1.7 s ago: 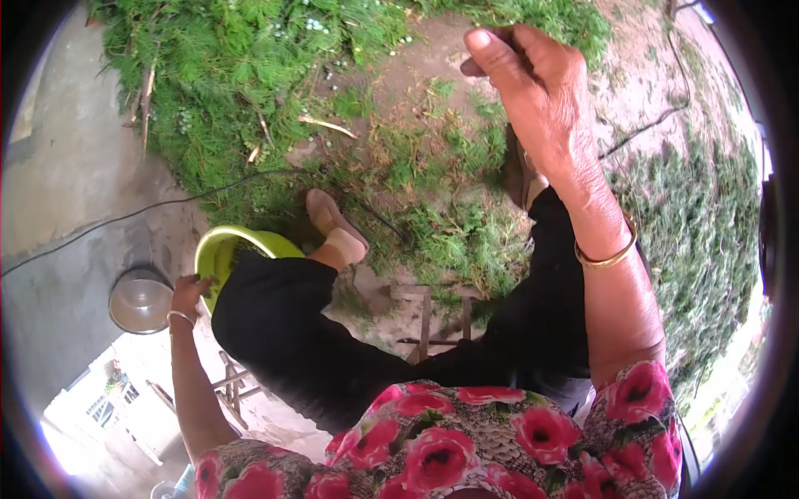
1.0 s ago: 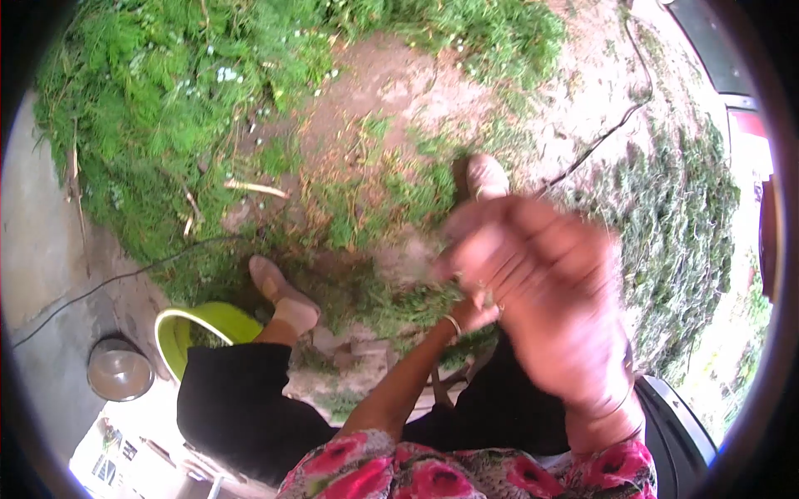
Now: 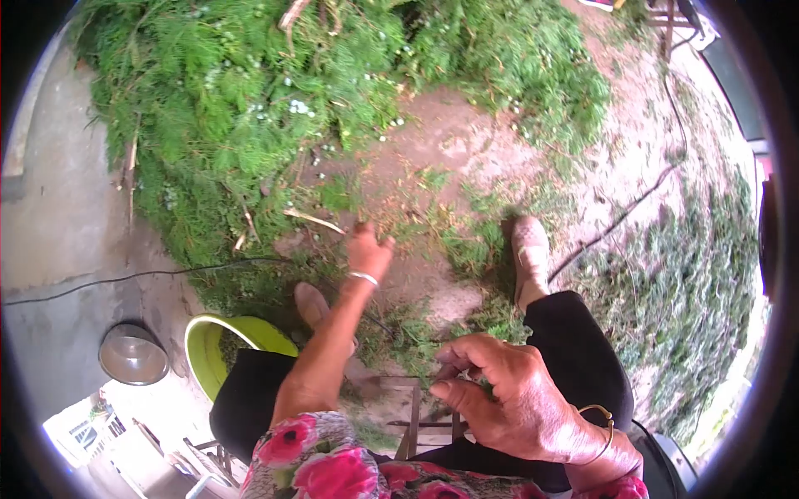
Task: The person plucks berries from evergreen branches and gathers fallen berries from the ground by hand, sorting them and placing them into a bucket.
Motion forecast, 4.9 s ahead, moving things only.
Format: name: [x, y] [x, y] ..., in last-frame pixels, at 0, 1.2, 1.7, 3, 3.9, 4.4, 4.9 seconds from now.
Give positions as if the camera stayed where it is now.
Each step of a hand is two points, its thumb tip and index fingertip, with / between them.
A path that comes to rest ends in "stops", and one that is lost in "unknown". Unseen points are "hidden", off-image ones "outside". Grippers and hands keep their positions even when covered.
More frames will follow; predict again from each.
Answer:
evergreen branch with berries: hidden [413, 7] [413, 7] [463, 82] [421, 86] [421, 86] hidden
small evergreen branch: hidden hidden [531, 82] [531, 82] [549, 103] [413, 114] [469, 96]
leafy evergreen branch: [549, 87] [549, 87] [549, 87] [549, 87] [549, 87] [549, 87] [574, 112]
left hand: [393, 241]/[373, 224] outside [517, 107]/[514, 67] [395, 115]/[404, 105] [538, 105]/[540, 91] [386, 151]/[382, 148] [569, 109]/[582, 102]
right hand: [441, 394]/[449, 363] [391, 295]/[422, 273] [572, 214]/[573, 214] [575, 230]/[573, 233] [575, 242]/[574, 245] [575, 237]/[573, 239] [582, 234]/[579, 236]

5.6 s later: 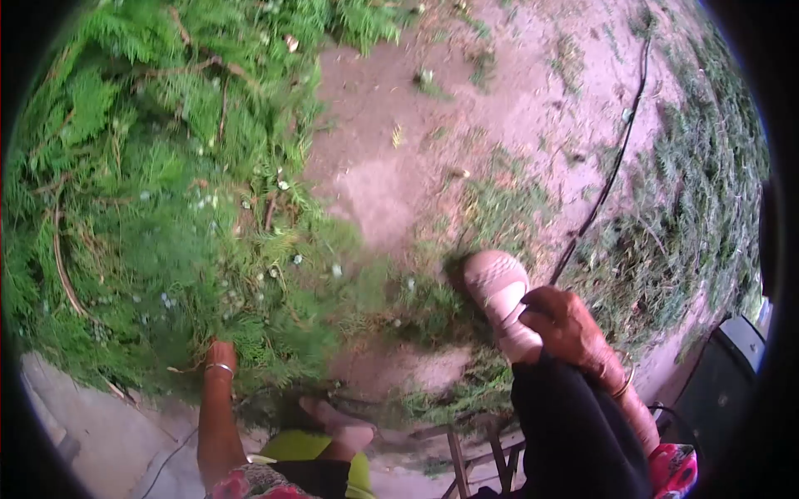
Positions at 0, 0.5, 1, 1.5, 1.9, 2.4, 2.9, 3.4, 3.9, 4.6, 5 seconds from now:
leafy evergreen branch: [256, 293] [266, 278] [266, 278] [266, 278] [266, 278] [266, 278] hidden hidden hidden hidden hidden
small sprig with berries: [429, 84] [429, 84] [429, 84] [427, 80] [387, 315] outside outside outside outside hidden hidden
left hand: [228, 345]/[230, 340] [405, 277]/[406, 261] [420, 125]/[421, 101] [449, 83]/[432, 83] [405, 316]/[400, 316] outside outside outside outside [415, 497]/[409, 489] [342, 408]/[338, 403]
right hand: [529, 320]/[529, 305] [518, 331]/[522, 315] [539, 318]/[543, 302] [536, 322]/[538, 306] [508, 336]/[510, 322] outside outside outside outside unknown

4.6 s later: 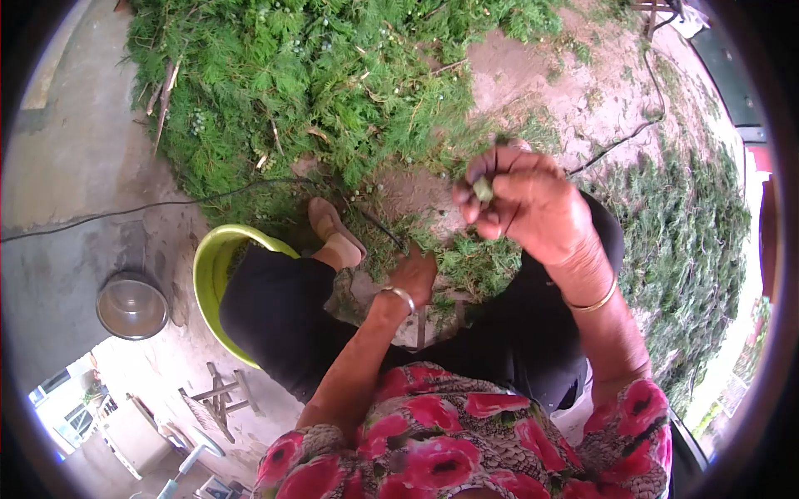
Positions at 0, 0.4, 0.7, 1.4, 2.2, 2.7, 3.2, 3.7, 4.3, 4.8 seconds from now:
handful of green berries: hidden hidden hidden [366, 189] [388, 188] [377, 184] [408, 160] [424, 193] [433, 174] [443, 154]
left hand: [418, 273]/[423, 253] [366, 205]/[364, 201] [360, 199]/[358, 190] [370, 192]/[363, 186] [379, 180]/[388, 178] [384, 184]/[374, 182] [414, 160]/[410, 157] [421, 182]/[423, 181] [445, 176]/[444, 171] [437, 147]/[442, 145]
right hand: [495, 174]/[474, 177] [465, 106]/[459, 114] [462, 98]/[458, 115] [456, 101]/[453, 116] [463, 98]/[458, 110] [465, 98]/[458, 113] [502, 90]/[492, 101] [503, 91]/[493, 103] [511, 87]/[501, 97] [517, 68]/[502, 88]

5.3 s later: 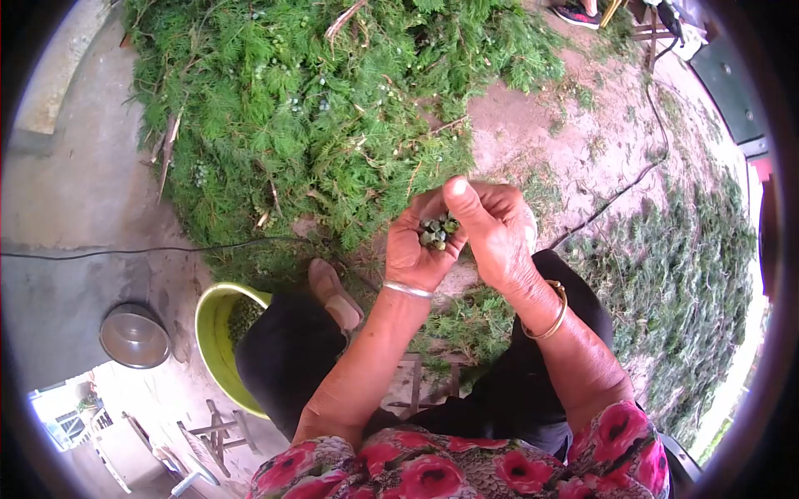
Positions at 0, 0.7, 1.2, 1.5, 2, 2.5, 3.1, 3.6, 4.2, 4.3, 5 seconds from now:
handful of green berries: [437, 232] [374, 216] [366, 211] [380, 213] [391, 236] [224, 252] hidden hidden hidden hidden hidden
forked evergreen branch with berries: hidden hidden hidden hidden hidden hidden hidden [367, 123] [369, 124] [373, 126] [320, 106]
left hand: [415, 193]/[431, 196] [345, 188]/[378, 180] [338, 187]/[368, 181] [359, 187]/[376, 187] [401, 216]/[403, 210] [210, 229]/[218, 223] [235, 293]/[231, 289] [375, 139]/[363, 136] [376, 136]/[370, 141] [377, 142]/[372, 150] [310, 204]/[311, 195]
right hand: [441, 184]/[440, 211] [413, 223]/[412, 208] [400, 218]/[402, 206] [404, 215]/[407, 207] [422, 207]/[428, 202] [431, 226]/[424, 218] [435, 232]/[433, 232] [419, 265]/[437, 255] [420, 261]/[433, 246] [415, 257]/[428, 242] [387, 167]/[389, 201]

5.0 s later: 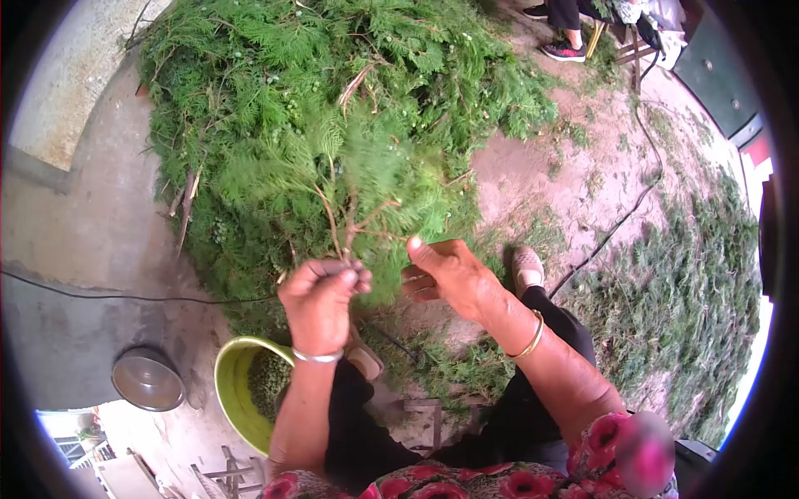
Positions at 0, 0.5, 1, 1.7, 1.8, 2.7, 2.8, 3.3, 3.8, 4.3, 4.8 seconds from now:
forked evergreen branch with berries: [350, 187] [422, 218] [388, 203] [415, 188] [413, 191] [417, 198] [407, 201] [400, 213] [403, 216] [413, 208] [380, 220]
left hand: [344, 273]/[345, 266] [435, 317]/[439, 309] [379, 259]/[379, 259] [312, 245]/[316, 242] [346, 252]/[344, 247] [326, 245]/[338, 245] [335, 246]/[347, 244] [387, 253]/[360, 242] [360, 255]/[354, 246] [353, 254]/[354, 248] [340, 250]/[346, 268]
right hand: [409, 239]/[410, 265] [436, 227]/[438, 234] [414, 236]/[430, 242] [482, 219]/[453, 222] [468, 220]/[450, 225] [464, 223]/[444, 228] [456, 229]/[439, 231] [462, 237]/[428, 236] [457, 238]/[431, 239] [469, 234]/[437, 234] [425, 245]/[416, 253]

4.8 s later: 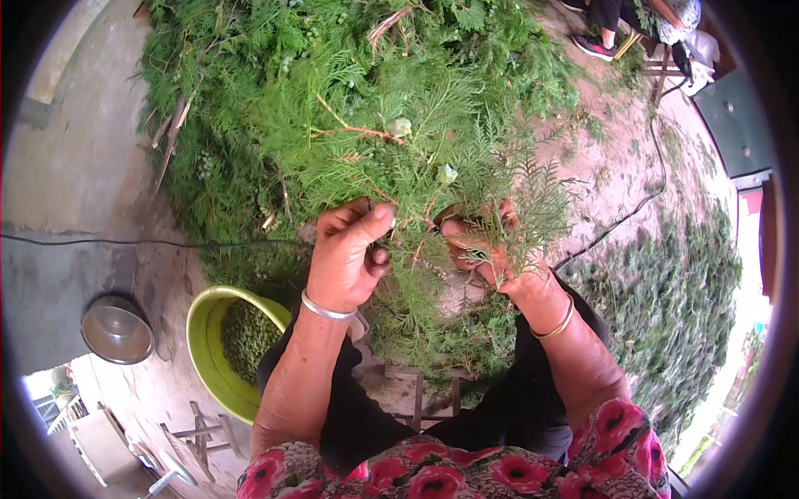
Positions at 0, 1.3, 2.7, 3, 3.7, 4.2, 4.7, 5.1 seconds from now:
forked evergreen branch with berries: [431, 168] [424, 210] [436, 199] [437, 180] [461, 152] hidden hidden hidden
handful of green berries: hidden [308, 225] [356, 238] [270, 200] [287, 197] [349, 215] [410, 236] [410, 252]
left hand: [377, 198]/[381, 221] [307, 180]/[314, 179] [362, 194]/[366, 191] [248, 174]/[265, 165] [222, 186]/[283, 164] [286, 181]/[358, 184] [376, 198]/[415, 214] [373, 194]/[421, 214]
right hand: [477, 207]/[458, 214] [510, 221]/[468, 221] [477, 281]/[452, 233] [516, 213]/[474, 210] [491, 201]/[487, 188] [417, 286]/[405, 246] [425, 258]/[420, 251] [425, 258]/[422, 245]

